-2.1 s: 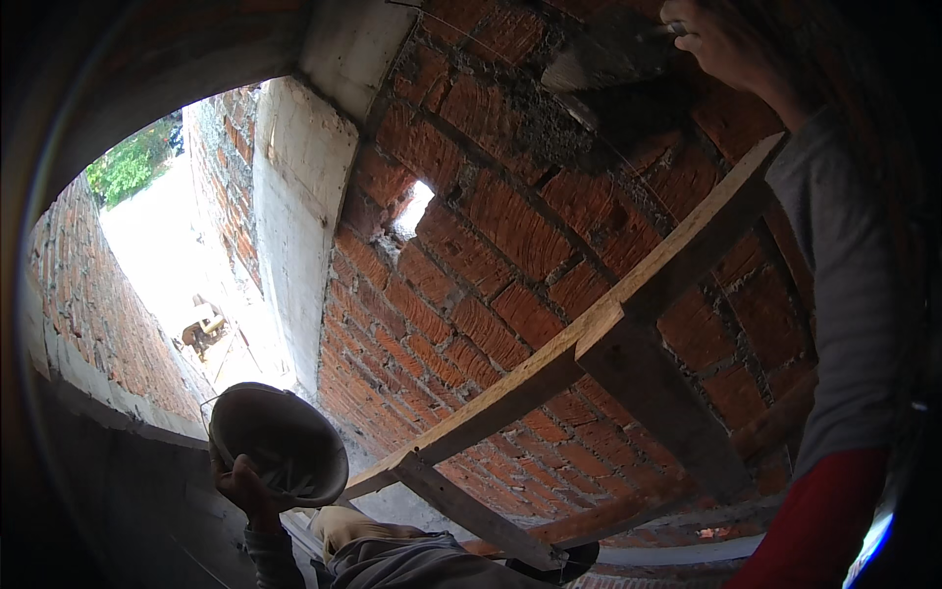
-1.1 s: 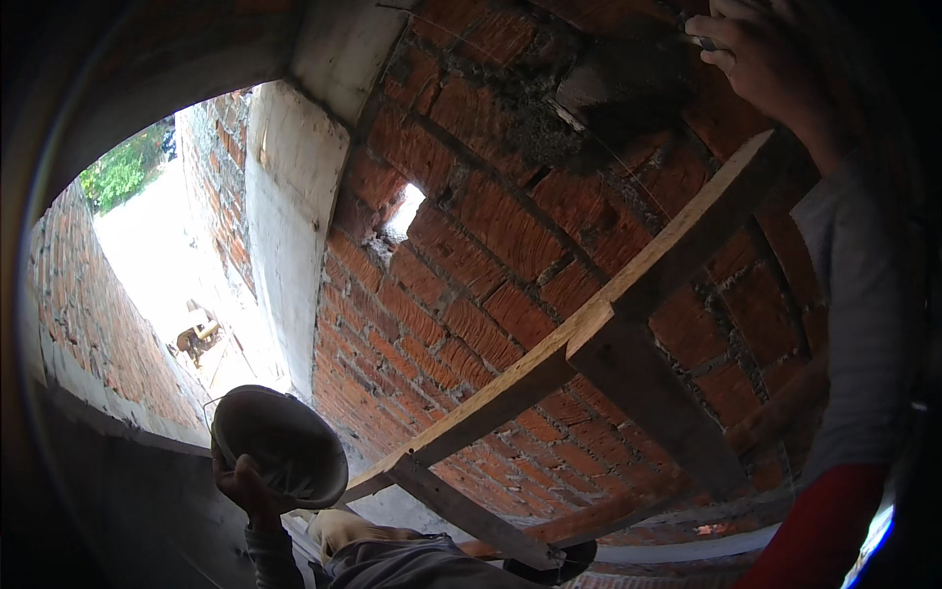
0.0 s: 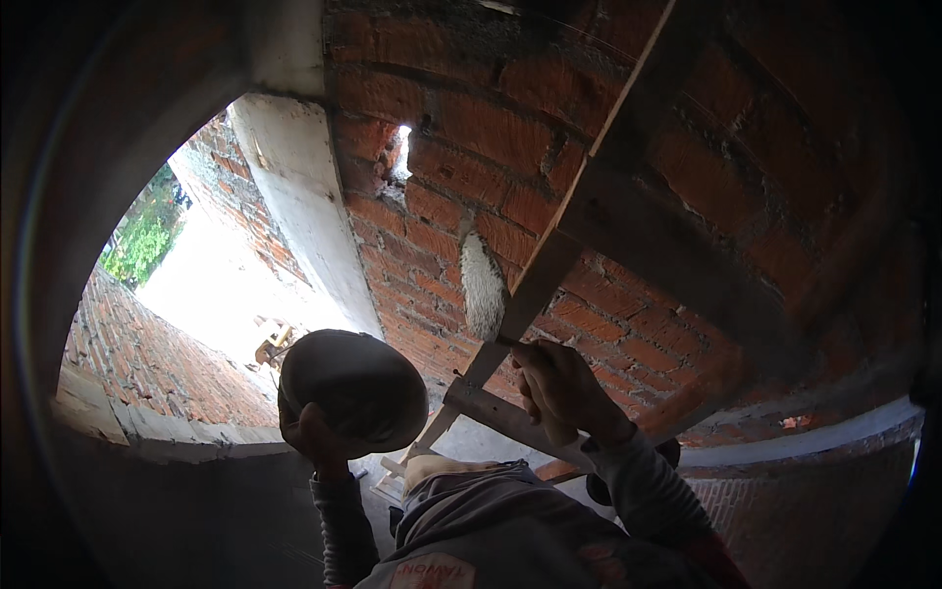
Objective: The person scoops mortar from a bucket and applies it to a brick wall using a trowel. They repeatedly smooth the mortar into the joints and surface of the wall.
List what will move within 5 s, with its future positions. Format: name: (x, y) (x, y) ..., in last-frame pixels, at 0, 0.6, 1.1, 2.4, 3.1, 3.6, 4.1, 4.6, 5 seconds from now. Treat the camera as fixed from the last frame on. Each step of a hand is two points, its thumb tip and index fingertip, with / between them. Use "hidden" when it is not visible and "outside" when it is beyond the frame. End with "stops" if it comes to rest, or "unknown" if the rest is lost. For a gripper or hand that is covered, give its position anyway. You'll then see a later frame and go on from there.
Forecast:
steel mason's trowel: (484, 297) (558, 360) (483, 376) hidden hidden (808, 102) (802, 93) (795, 92) (794, 91)
small mortar bucket with wire handle: (355, 390) (375, 368) (360, 407) (541, 398) stops
left hand: (312, 408)/(290, 374) (326, 381)/(305, 347) (303, 413)/(285, 386) (459, 274)/(462, 228) (508, 44)/(487, 22) (549, 64)/(526, 15) (543, 54)/(536, 41) (448, 19)/(437, 7) (420, 33)/(391, 18)
right hand: (518, 377)/(515, 369) (587, 469)/(580, 457) (488, 427)/(485, 432) (776, 270)/(781, 265) (805, 152)/(792, 165) (809, 171)/(812, 145) (806, 170)/(807, 144) (787, 143)/(788, 164) (785, 147)/(787, 176)

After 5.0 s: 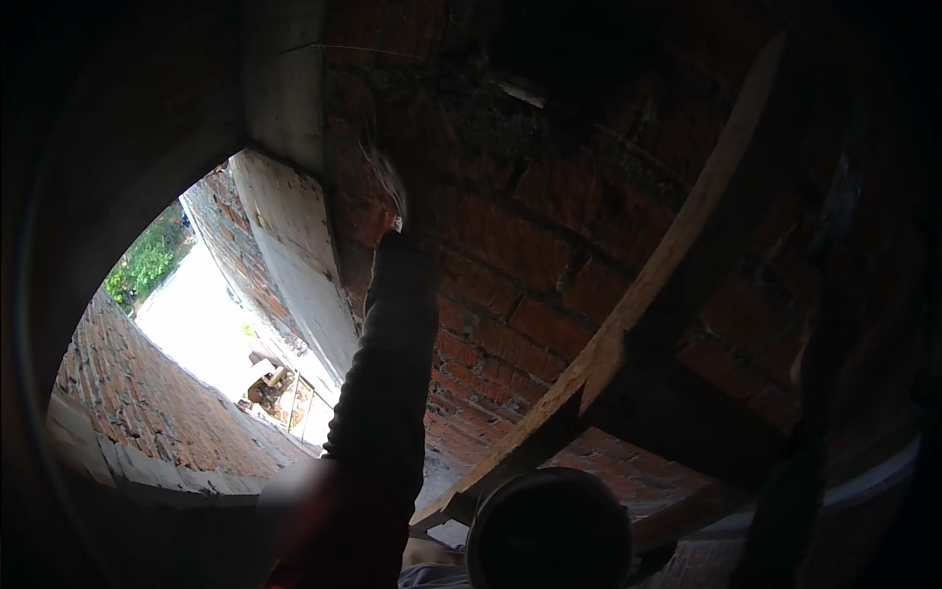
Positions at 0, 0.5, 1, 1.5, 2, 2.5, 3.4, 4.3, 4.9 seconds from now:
steel mason's trowel: (839, 206) (836, 203) (839, 201) (842, 198) (481, 290) (469, 178) (476, 164) (508, 170) (496, 173)
left hand: (428, 116)/(396, 92) (535, 145)/(511, 102) (560, 154)/(534, 110) (494, 125)/(450, 94) (418, 66)/(397, 51) (409, 61)/(400, 43) (409, 60)/(403, 42) (402, 58)/(401, 41) (424, 63)/(413, 45)
right hand: (823, 276)/(818, 300) (824, 281)/(816, 291) (825, 284)/(818, 283) (827, 282)/(826, 279) (533, 484)/(534, 437) (446, 310)/(458, 277) (449, 279)/(452, 260) (466, 282)/(478, 255) (469, 279)/(481, 259)

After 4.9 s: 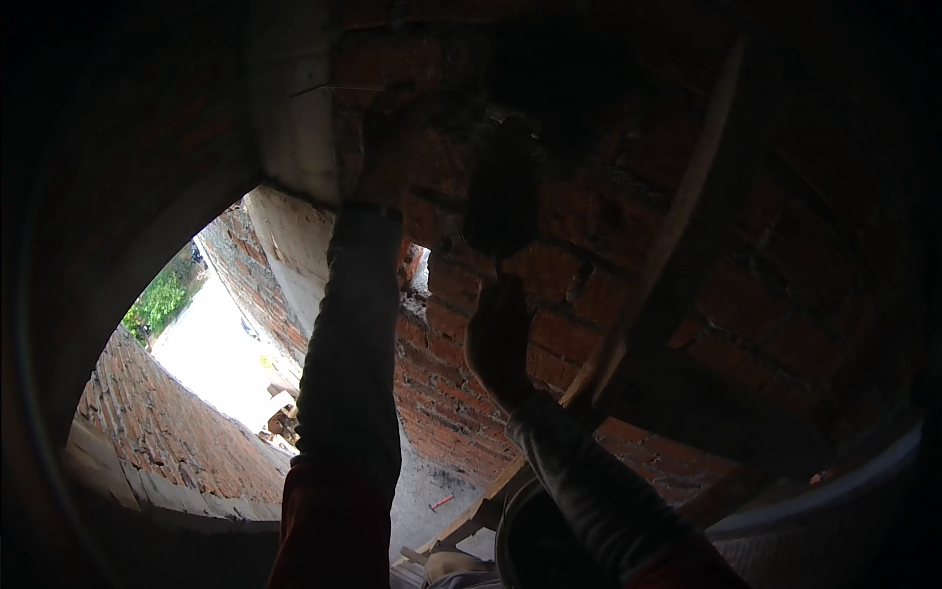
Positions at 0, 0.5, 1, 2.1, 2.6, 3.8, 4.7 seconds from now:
steel mason's trowel: (502, 199) (543, 250) (544, 265) hidden hidden hidden hidden
left hand: (428, 102)/(416, 85) (484, 141)/(465, 125) (563, 201)/(536, 158) (532, 191)/(521, 141) (534, 187)/(536, 144) (527, 186)/(511, 126) (532, 198)/(508, 137)
right hand: (485, 297)/(494, 278) (496, 331)/(507, 309) (489, 353)/(483, 349) (504, 369)/(484, 351) (489, 366)/(483, 353) (489, 372)/(480, 354) (486, 376)/(479, 356)

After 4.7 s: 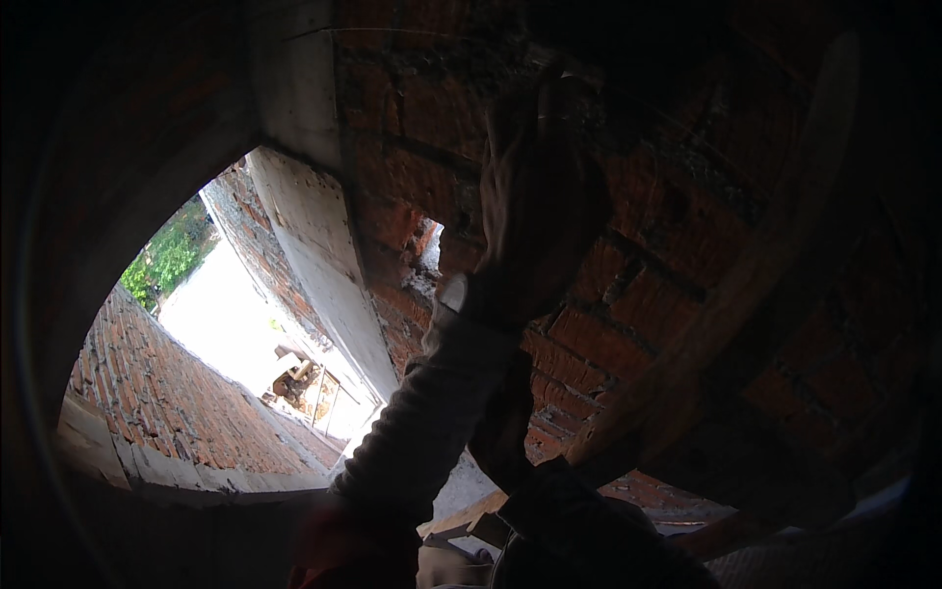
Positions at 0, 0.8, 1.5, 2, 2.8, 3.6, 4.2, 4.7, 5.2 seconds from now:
steel mason's trowel: hidden (530, 284) hidden hidden (637, 565) (608, 556) (595, 564) (515, 537) (448, 536)
small mortar bucket with wire handle: outside outside outside outside outside outside outside outside (359, 583)
left hand: (581, 172)/(557, 89) (565, 192)/(546, 116) (506, 535)/(484, 503) (519, 558)/(516, 524) outside/(601, 551) outside/(576, 553) outside/(541, 570) outside (321, 547)/(288, 524)

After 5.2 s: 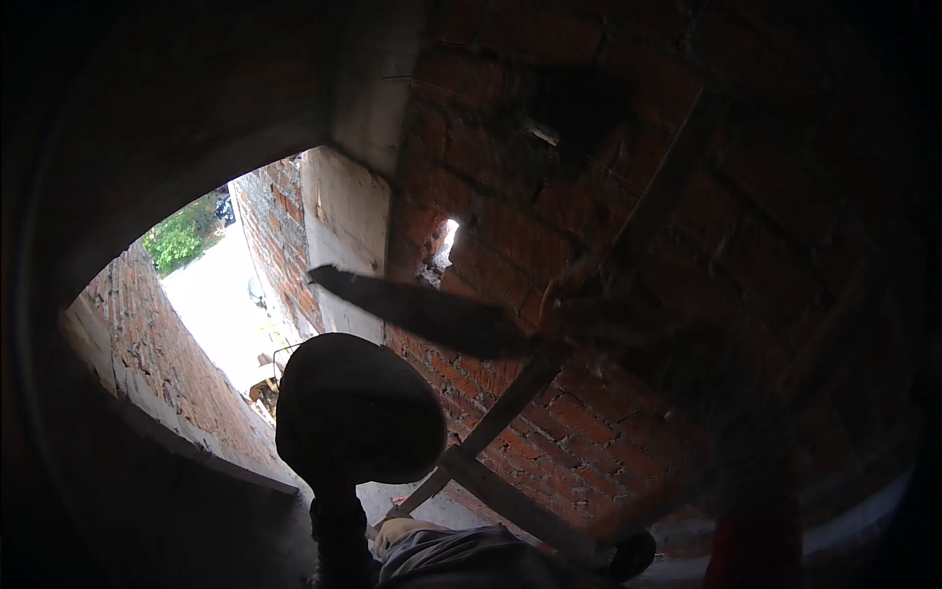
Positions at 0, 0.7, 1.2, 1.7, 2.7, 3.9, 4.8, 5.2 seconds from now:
steel mason's trowel: (449, 321) (555, 137) (564, 115) (580, 113) (443, 383) (527, 332) (602, 126) (612, 126)
small mortar bucket with wire handle: (362, 408) (358, 415) (341, 425) (350, 421) (366, 394) (379, 372) (342, 409) (341, 410)
left hand: (323, 418)/(300, 397) (325, 431)/(297, 409) (307, 438)/(288, 417) (316, 431)/(291, 407) (348, 412)/(311, 380) (330, 384)/(309, 355) (303, 430)/(282, 392) (304, 436)/(281, 391)
right hand: (552, 287)/(560, 296) (589, 158)/(609, 139) (602, 129)/(625, 119) (627, 133)/(652, 108) (516, 386)/(527, 376) (660, 316)/(664, 309) (659, 102)/(674, 97) (666, 96)/(677, 90)

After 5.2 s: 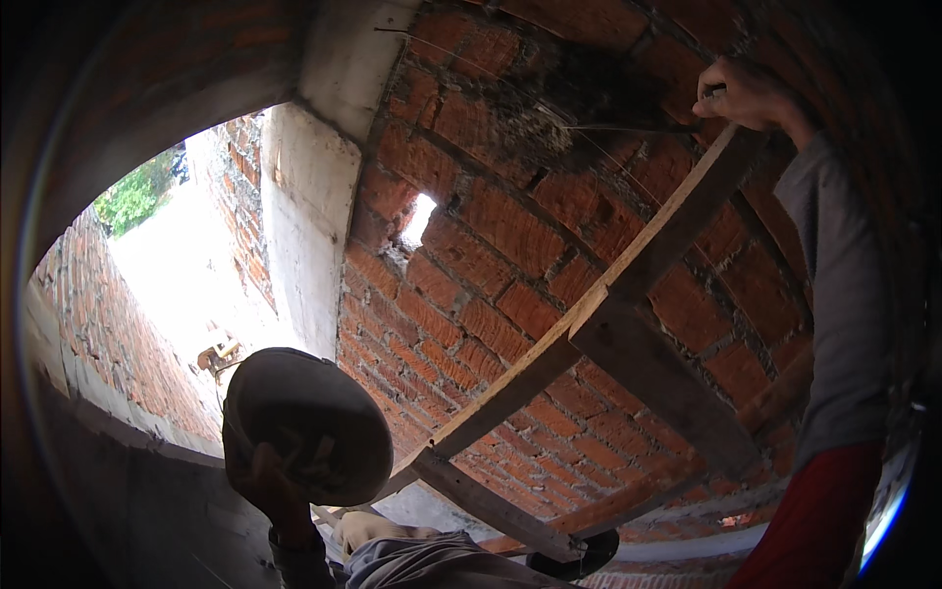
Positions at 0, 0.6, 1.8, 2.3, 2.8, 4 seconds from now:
steel mason's trowel: (633, 124) (443, 355) (394, 266) (611, 84) (564, 124) (790, 246)
small mortar bucket with wire handle: (309, 427) (319, 401) (354, 377) (337, 383) (343, 386) (391, 451)
left hand: (268, 453)/(237, 400) (271, 410)/(256, 377) (311, 367)/(281, 334) (297, 381)/(274, 351) (302, 401)/(278, 354) (295, 442)/(294, 404)
right hand: (700, 107)/(710, 104) (540, 343)/(562, 321) (489, 350)/(513, 340) (653, 134)/(666, 169) (608, 144)/(631, 173) (794, 317)/(779, 330)

